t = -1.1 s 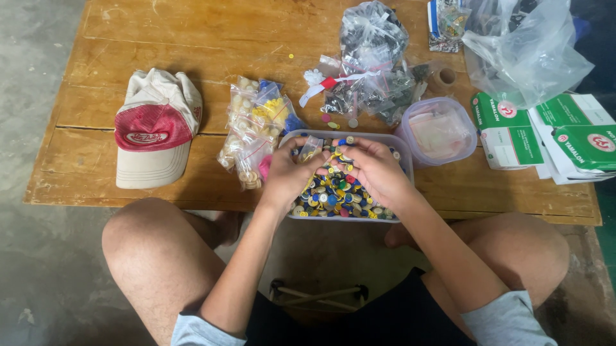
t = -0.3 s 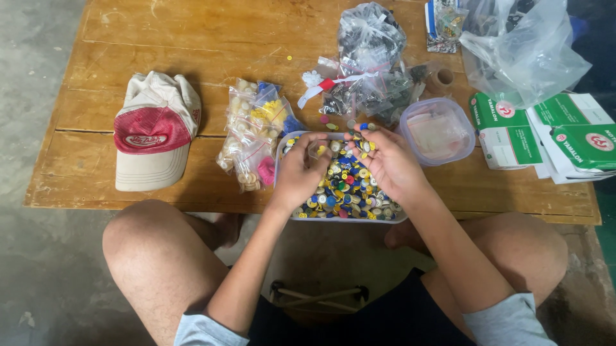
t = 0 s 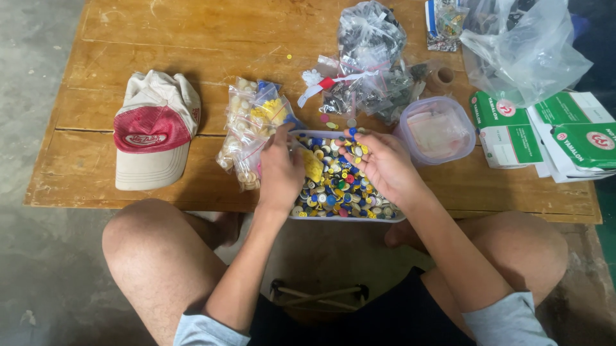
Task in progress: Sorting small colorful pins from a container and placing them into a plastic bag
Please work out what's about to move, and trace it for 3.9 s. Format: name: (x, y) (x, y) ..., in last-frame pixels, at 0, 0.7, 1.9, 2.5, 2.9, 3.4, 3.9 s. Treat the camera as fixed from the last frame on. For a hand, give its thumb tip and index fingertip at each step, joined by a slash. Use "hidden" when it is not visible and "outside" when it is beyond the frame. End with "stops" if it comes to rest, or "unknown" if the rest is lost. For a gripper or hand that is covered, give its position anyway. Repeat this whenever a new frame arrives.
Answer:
small clear bag of yellow buttons: (310, 162) (298, 149) stops
handful of mixed colorful buttons: (353, 150) (324, 164) (315, 166) (317, 172) (316, 168) (316, 168) (321, 175)
left hand: (299, 154)/(296, 127) (292, 140)/(335, 140) (270, 135)/(330, 118) (275, 134)/(341, 128) (268, 130)/(335, 122) (265, 133)/(335, 124) (278, 137)/(343, 135)
right hand: (355, 134)/(345, 132) (326, 154)/(316, 149) (331, 164)/(322, 154) (329, 175)/(323, 168) (343, 161)/(338, 154) (334, 170)/(331, 170) (334, 175)/(328, 172)

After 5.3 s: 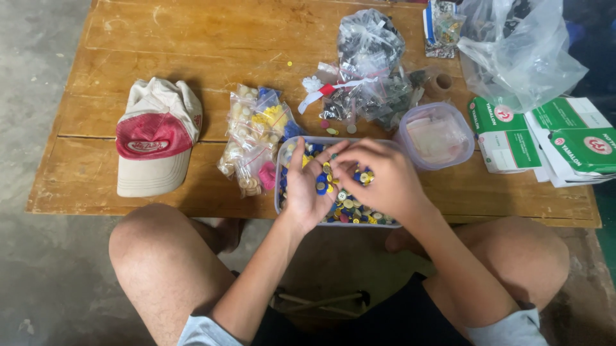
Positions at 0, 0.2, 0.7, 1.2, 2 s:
right hand: (339, 169)/(334, 163) (335, 169)/(330, 167) (325, 189)/(317, 181) (339, 164)/(329, 159) (337, 169)/(324, 164)

